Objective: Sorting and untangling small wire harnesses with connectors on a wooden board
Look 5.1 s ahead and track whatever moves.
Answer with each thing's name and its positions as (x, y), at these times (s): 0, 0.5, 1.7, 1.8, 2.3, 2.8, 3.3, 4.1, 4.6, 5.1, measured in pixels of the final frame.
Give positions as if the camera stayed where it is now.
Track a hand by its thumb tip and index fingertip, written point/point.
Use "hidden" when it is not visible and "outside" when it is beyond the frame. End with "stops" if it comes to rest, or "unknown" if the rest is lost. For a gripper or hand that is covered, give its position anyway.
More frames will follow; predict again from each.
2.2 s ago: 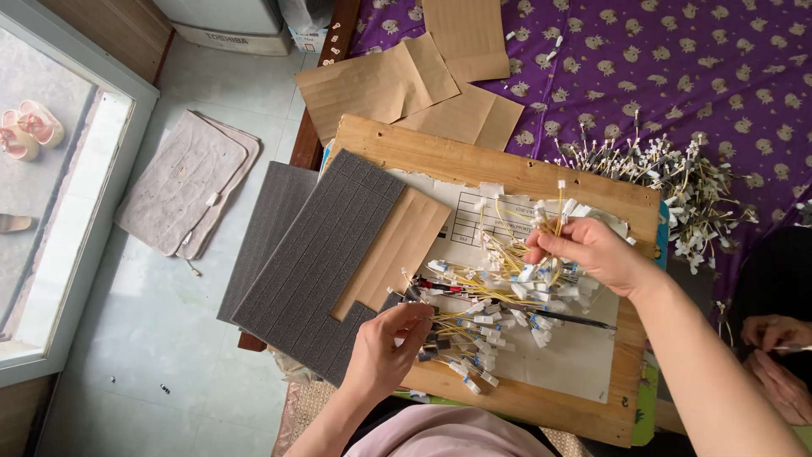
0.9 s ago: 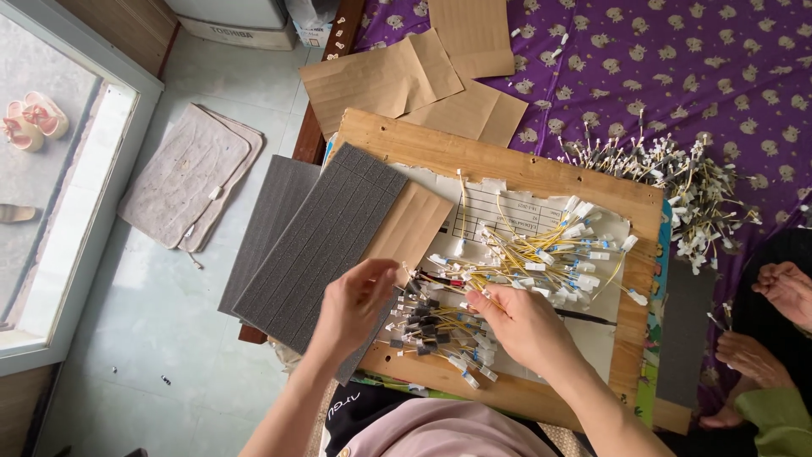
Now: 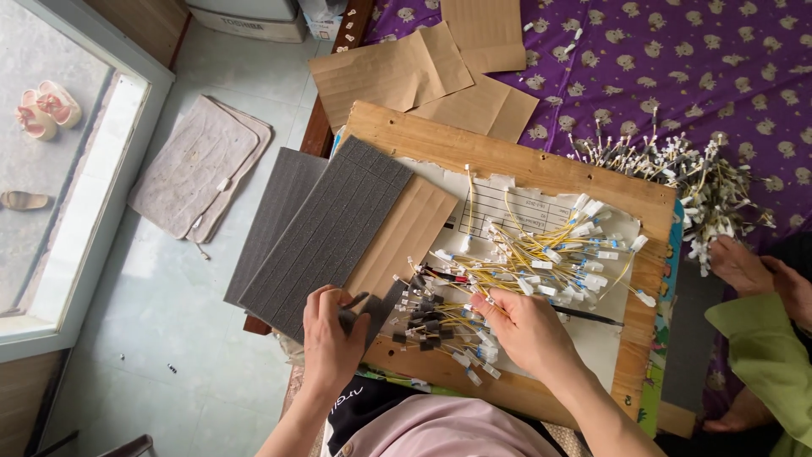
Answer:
bunch of yellow wire harnesses with white connectors: (500, 308) (501, 308) (525, 315) (525, 317) (525, 323) (531, 323) (533, 325) (572, 331) (504, 320) (478, 280)
small gray foam strip: (360, 303) (440, 288) (455, 281) (454, 291) (448, 307) (455, 305) (452, 321) (434, 317) hidden hidden
left hand: (362, 320)/(347, 302) (442, 295)/(433, 299) (406, 258)/(452, 276) (421, 264)/(457, 283) (457, 318)/(455, 276) (446, 328)/(451, 261) (451, 331)/(459, 276) (426, 320)/(446, 312) (460, 295)/(464, 296) (398, 268)/(399, 273)
right hand: (473, 299)/(487, 328) (474, 299)/(504, 327) (488, 310)/(472, 302) (490, 308)/(478, 311) (488, 319)/(471, 318) (492, 318)/(479, 311) (493, 322)/(479, 318) (545, 322)/(521, 304) (479, 303)/(467, 330) (452, 286)/(456, 279)

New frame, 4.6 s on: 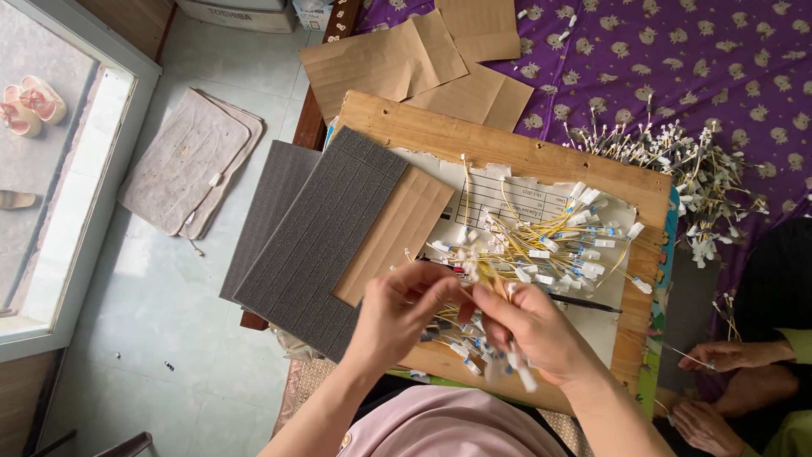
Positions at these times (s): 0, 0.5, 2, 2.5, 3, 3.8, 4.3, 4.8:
bunch of yellow wire harnesses with white connectors: (501, 311) (475, 272) (482, 270) (489, 272) (502, 282) (494, 289) (492, 289) (540, 268)
small gray foam strip: hidden hidden (439, 278) (447, 274) (452, 294) (445, 288) (444, 301) (416, 308)
left hand: (457, 286)/(461, 287) (394, 261)/(395, 265) (436, 282)/(429, 284) (438, 272)/(435, 281) (424, 268)/(456, 276) (450, 315)/(444, 242) (449, 314)/(451, 262) (433, 308)/(430, 298)
right hand: (476, 294)/(464, 322) (449, 277)/(453, 271) (454, 277)/(454, 274) (461, 277)/(464, 279) (468, 293)/(471, 292) (462, 295)/(464, 300) (458, 298)/(471, 310) (532, 252)/(505, 255)

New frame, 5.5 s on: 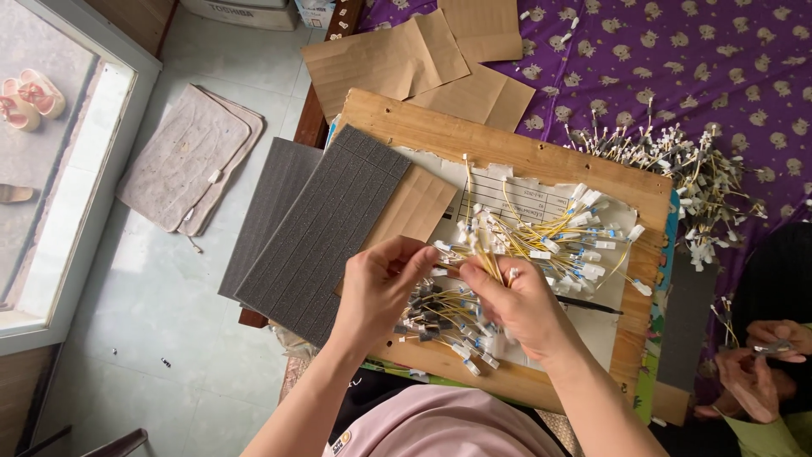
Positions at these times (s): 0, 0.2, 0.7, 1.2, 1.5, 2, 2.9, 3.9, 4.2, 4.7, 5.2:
bunch of yellow wire harnesses with white connectors: (494, 270) (473, 265) (477, 269) (482, 272) (482, 272) (481, 269) (483, 271) (485, 273) (486, 270) (508, 274) (504, 279)
small gray foam strip: hidden hidden hidden (358, 315) (349, 314) (374, 291) (444, 271) (444, 272) (442, 278) (449, 263) (444, 284)
left hand: (437, 251)/(436, 264) (414, 249)/(414, 261) (372, 320)/(358, 294) (369, 321)/(352, 314) (359, 323)/(360, 306) (380, 301)/(374, 293) (444, 273)/(442, 283) (444, 265)/(440, 279) (429, 279)/(438, 309) (409, 252)/(447, 262) (449, 293)/(452, 269)
right hand: (464, 267)/(458, 286) (442, 263)/(443, 262) (452, 271)/(450, 269) (457, 275)/(451, 268) (457, 276)/(452, 269) (455, 274)/(450, 271) (460, 273)/(449, 269) (462, 278)/(448, 273) (462, 271)/(466, 282) (471, 282)/(476, 284) (464, 283)/(469, 289)

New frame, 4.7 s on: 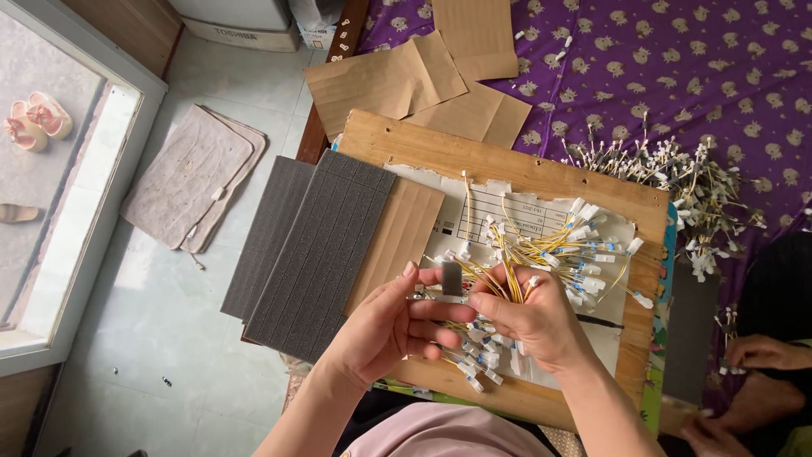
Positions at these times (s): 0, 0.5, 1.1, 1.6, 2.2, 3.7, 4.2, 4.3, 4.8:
gray foam sheet with exposed brown backing: (344, 264) (344, 264) (344, 264) (344, 264) (344, 264) (391, 184) (433, 209) stops
bunch of yellow wire harnesses with white connectors: (510, 289) (506, 294) (509, 300) (531, 293) (574, 281) (585, 299) (508, 285) (495, 284) (484, 280)
small gray foam strip: (452, 279) (447, 300) (452, 298) hidden hidden hidden hidden hidden hidden
left hand: (412, 269)/(449, 278) (452, 310)/(454, 285) (433, 296)/(441, 267) (458, 318)/(447, 309) (402, 280)/(404, 274) (358, 190)/(342, 167) (354, 214)/(341, 194) (353, 215)/(339, 200) (365, 242)/(351, 204)
right hand: (473, 298)/(478, 300) (467, 299)/(472, 305) (469, 305)/(470, 314) (517, 268)/(493, 261) (571, 256)/(543, 241) (551, 298)/(551, 303) (472, 291)/(471, 294) (461, 286)/(458, 297) (455, 288)/(453, 278)

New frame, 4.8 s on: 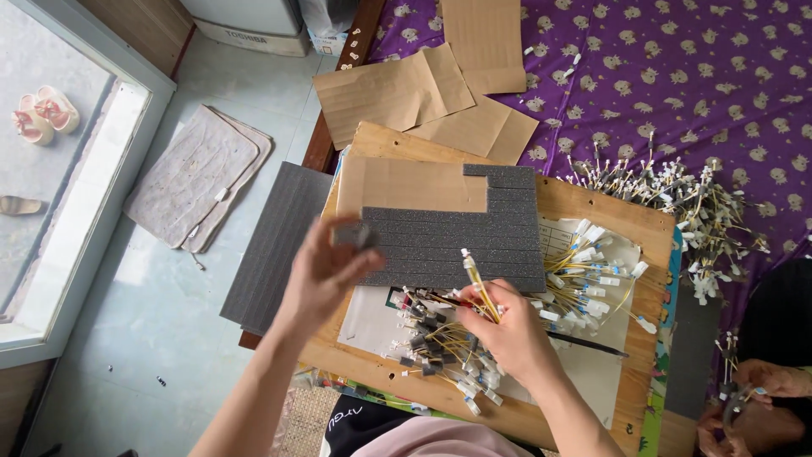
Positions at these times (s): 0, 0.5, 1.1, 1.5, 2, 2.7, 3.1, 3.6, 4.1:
bunch of yellow wire harnesses with white connectors: (488, 303) (490, 302) (508, 302) (511, 312) (504, 320) (536, 318) (490, 313) (459, 306) (487, 304)
small gray foam strip: (364, 236) (449, 309) (450, 309) (452, 329) (452, 331) (430, 323) hidden hidden hidden
small gray foam strip: hidden hidden hidden hidden hidden hidden (347, 228) (345, 229) (445, 319)
left hand: (372, 262)/(358, 222) (448, 315)/(447, 326) (423, 301)/(463, 325) (460, 339)/(461, 298) (439, 342)/(438, 280) (434, 330)/(438, 314) (349, 238)/(339, 211) (349, 240)/(334, 229) (441, 330)/(436, 330)
right hand: (460, 310)/(458, 299) (465, 311)/(457, 302) (469, 315)/(470, 324) (469, 327)/(473, 335) (468, 332)/(476, 346) (525, 289)/(508, 262) (463, 309)/(453, 298) (448, 307)/(441, 299) (461, 309)/(455, 298)

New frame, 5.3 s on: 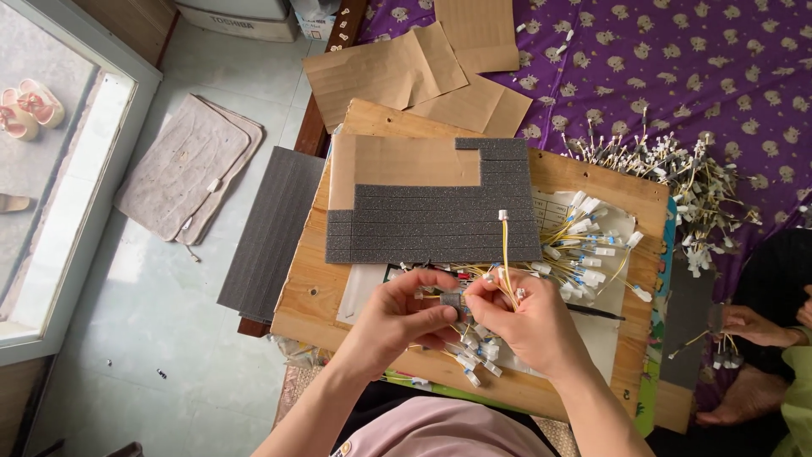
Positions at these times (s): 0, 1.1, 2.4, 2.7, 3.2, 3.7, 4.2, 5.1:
bunch of yellow wire harnesses with white connectors: (507, 287) (546, 284) (429, 276) (456, 276) (486, 270) (483, 273) (491, 272) (513, 288)
small gray foam strip: (340, 217) (340, 217) (347, 230) (370, 254) (443, 286) (443, 286) (447, 286) (456, 291)
left hand: (455, 314)/(456, 288) (446, 303)/(446, 299) (358, 239)/(339, 230) (375, 271)/(364, 261) (445, 293)/(441, 293) (447, 277)/(439, 286) (426, 298)/(433, 350) (448, 291)/(454, 281)
right hand: (472, 301)/(478, 314) (524, 256)/(491, 291) (435, 283)/(441, 289) (454, 278)/(444, 266) (462, 268)/(453, 267) (466, 288)/(471, 284) (472, 276)/(471, 280) (475, 299)/(476, 307)

